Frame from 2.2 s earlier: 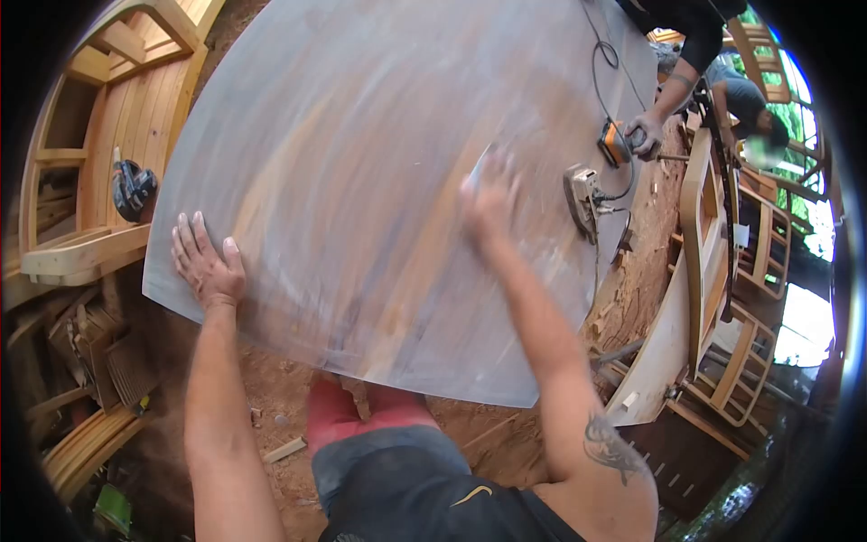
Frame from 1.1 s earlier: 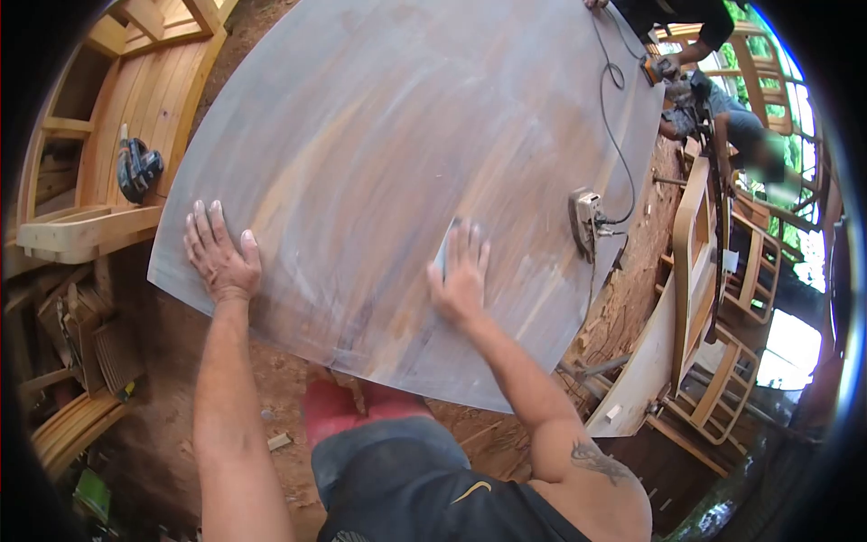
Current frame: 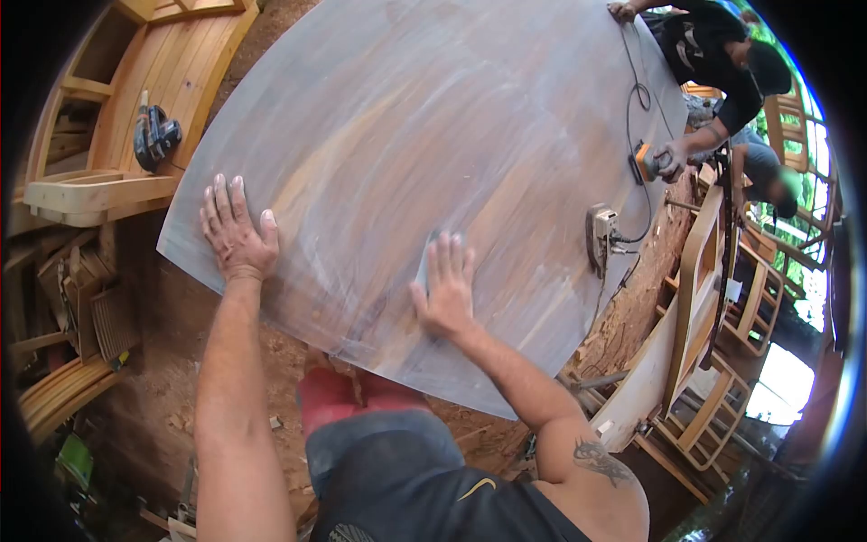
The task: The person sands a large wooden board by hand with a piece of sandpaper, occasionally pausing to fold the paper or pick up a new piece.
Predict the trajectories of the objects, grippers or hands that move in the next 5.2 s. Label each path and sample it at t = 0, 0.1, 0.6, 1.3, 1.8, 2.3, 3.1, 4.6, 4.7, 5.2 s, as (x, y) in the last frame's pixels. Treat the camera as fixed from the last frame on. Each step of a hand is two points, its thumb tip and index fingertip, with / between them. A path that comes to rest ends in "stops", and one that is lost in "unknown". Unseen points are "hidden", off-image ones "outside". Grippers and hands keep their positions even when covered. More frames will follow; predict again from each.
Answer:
folded blue-gray sandpaper: (440, 257) (453, 234) (432, 247) (504, 103) (471, 117) (418, 139) (406, 112) (546, 125) (504, 165) (511, 163)
right hand: (424, 270)/(450, 226) (434, 255)/(456, 212) (413, 275)/(429, 228) (482, 109)/(510, 89) (446, 123)/(475, 94) (394, 159)/(418, 120) (376, 125)/(406, 86) (526, 130)/(554, 120) (481, 176)/(513, 151) (487, 171)/(521, 150)

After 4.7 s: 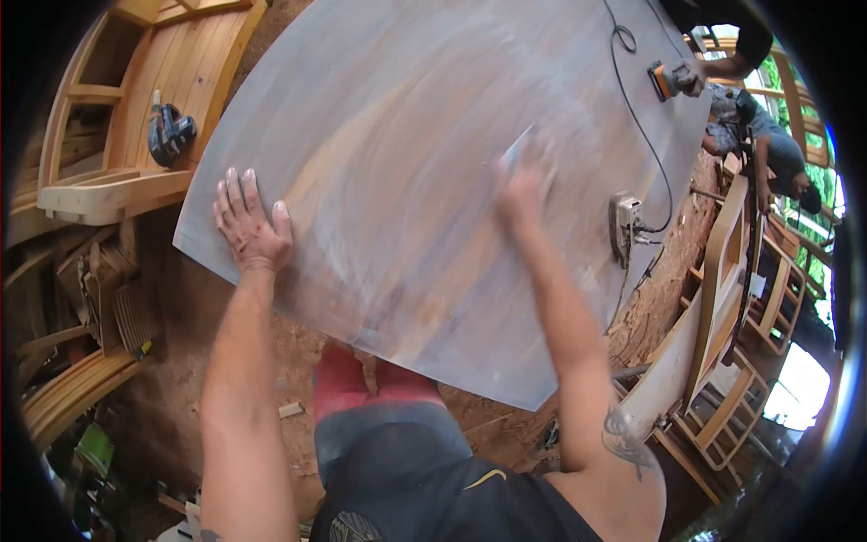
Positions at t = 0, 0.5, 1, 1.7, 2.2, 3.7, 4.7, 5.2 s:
folded blue-gray sandpaper: (522, 150) (529, 148) (504, 157) (360, 322) (330, 312) (271, 272) (269, 186) (267, 211)
left hand: (278, 205)/(248, 170) (279, 204)/(250, 170) (280, 202)/(251, 171) (223, 209)/(191, 191) (222, 210)/(191, 192) (218, 212)/(190, 192) stops
right hand: (497, 163)/(531, 137) (504, 157)/(539, 135) (478, 164)/(517, 139) (340, 337)/(354, 296) (309, 339)/(322, 297) (259, 292)/(263, 244) (247, 216)/(267, 168) (245, 231)/(265, 184)

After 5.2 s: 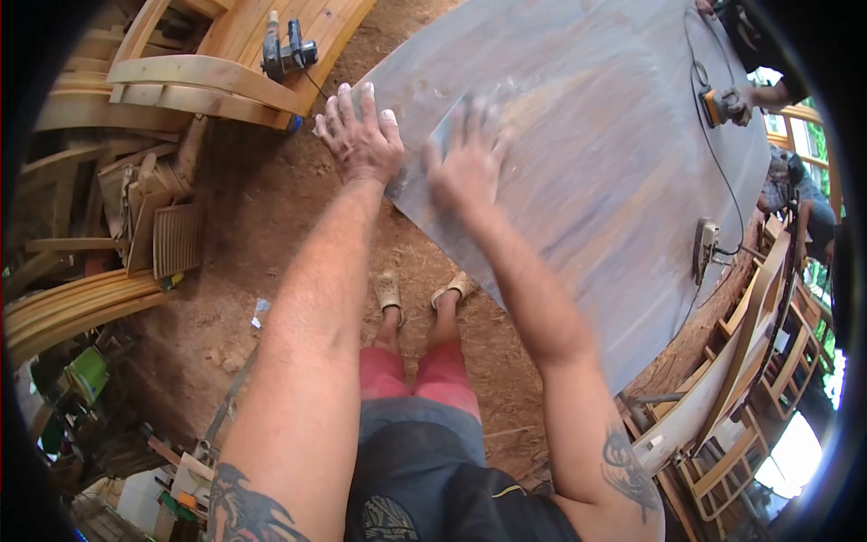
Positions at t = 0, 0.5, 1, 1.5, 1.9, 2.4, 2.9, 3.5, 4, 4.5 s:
folded blue-gray sandpaper: (461, 127) (448, 192) (485, 169) (535, 140) (540, 170) (567, 159) (586, 163) (549, 228) (543, 237) (515, 242)
right hand: (430, 139)/(464, 103) (417, 208)/(447, 163) (457, 189)/(489, 152) (511, 146)/(546, 121) (507, 175)/(545, 148) (532, 169)/(568, 148) (557, 172)/(590, 154) (520, 240)/(558, 219) (516, 247)/(554, 226) (488, 253)/(525, 228)

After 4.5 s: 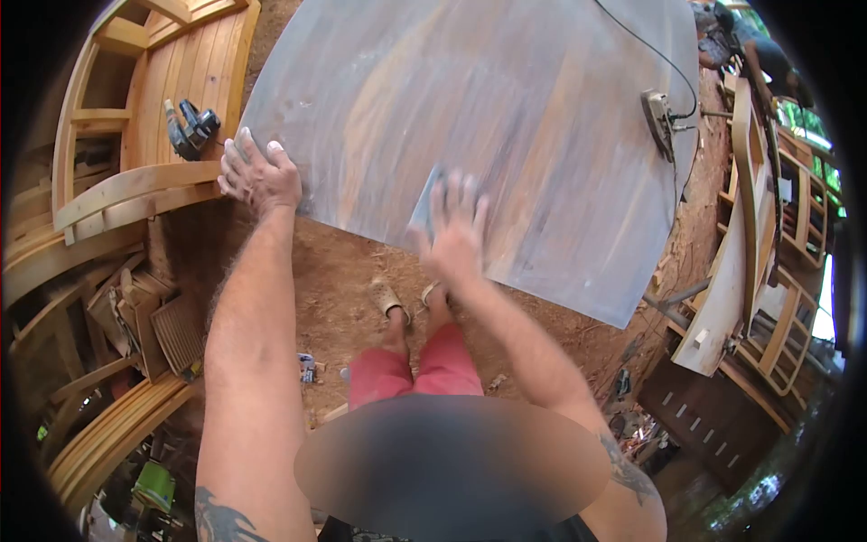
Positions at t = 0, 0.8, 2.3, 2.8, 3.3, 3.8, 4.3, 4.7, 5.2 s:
folded blue-gray sandpaper: (439, 201) (518, 111) (572, 151) (593, 157) (564, 256) (453, 260) (598, 317) (581, 376) (520, 388)
left hand: (273, 143)/(243, 129) (273, 141)/(242, 127) (274, 143)/(244, 128) (271, 141)/(240, 127) (273, 141)/(241, 127) (269, 140)/(239, 126) (266, 141)/(236, 126) (515, 331)/(539, 307) (579, 336)/(596, 311)
right hand: (418, 223)/(443, 182) (495, 130)/(528, 106) (554, 158)/(584, 145) (576, 159)/(603, 152) (539, 264)/(582, 246) (444, 286)/(453, 243) (591, 324)/(612, 303) (581, 375)/(582, 370) (521, 386)/(520, 379)

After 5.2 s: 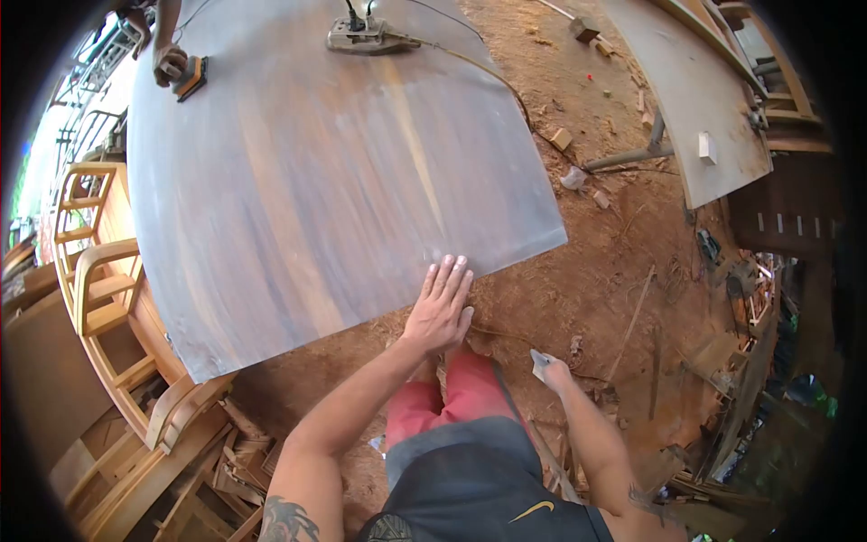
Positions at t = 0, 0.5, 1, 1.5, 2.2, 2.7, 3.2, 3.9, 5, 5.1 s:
folded blue-gray sandpaper: (542, 364) (544, 357) (534, 293) (500, 294) (396, 395) (376, 433) (362, 456) (356, 473) (513, 279) (515, 279)
left hand: (470, 311)/(467, 272) (362, 216)/(335, 185) (247, 255)/(220, 253) (249, 254)/(221, 252) (353, 375)/(369, 381) (351, 432)/(345, 423) (337, 447)/(341, 441) (329, 454)/(330, 447) (336, 409)/(331, 403) (338, 398)/(331, 389)
right hand: (538, 363)/(538, 355) (547, 359)/(540, 348) (556, 302)/(534, 285) (522, 280)/(511, 276) (409, 369)/(396, 368) (394, 418)/(390, 414) (361, 449)/(362, 438) (359, 495)/(328, 462) (524, 268)/(508, 240) (527, 270)/(513, 240)

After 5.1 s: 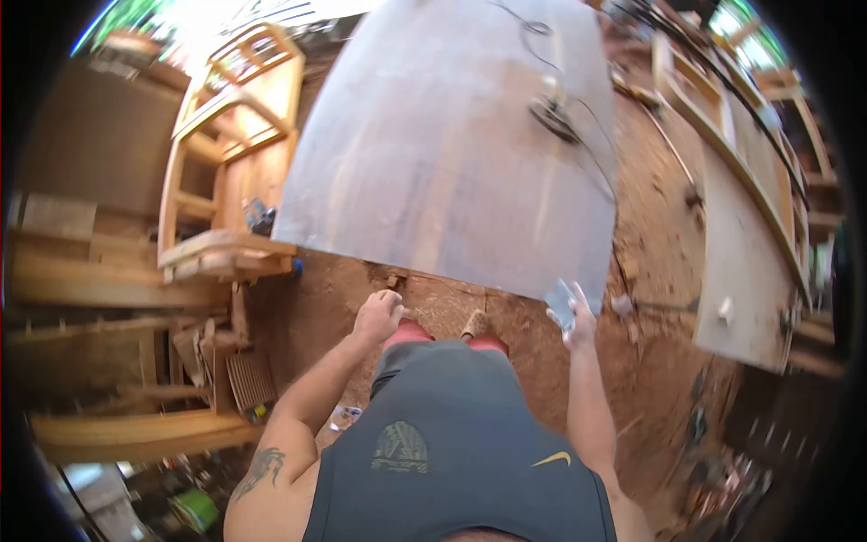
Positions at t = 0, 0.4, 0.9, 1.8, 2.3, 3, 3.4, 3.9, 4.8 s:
folded blue-gray sandpaper: (561, 305) (556, 330) (523, 289) (553, 300) (576, 304) (537, 278) (587, 288) (564, 272) (583, 260)
left hand: (402, 309)/(400, 301) (481, 293)/(495, 269) (470, 187)/(465, 158) (473, 186)/(471, 158) unknown
right hand: (572, 301)/(572, 283) (563, 332)/(565, 318) (509, 301)/(525, 281) (540, 308)/(552, 286) (566, 311)/(580, 291) (526, 289)/(537, 266) (573, 288)/(585, 274) (544, 267)/(569, 258) (572, 247)/(594, 248)

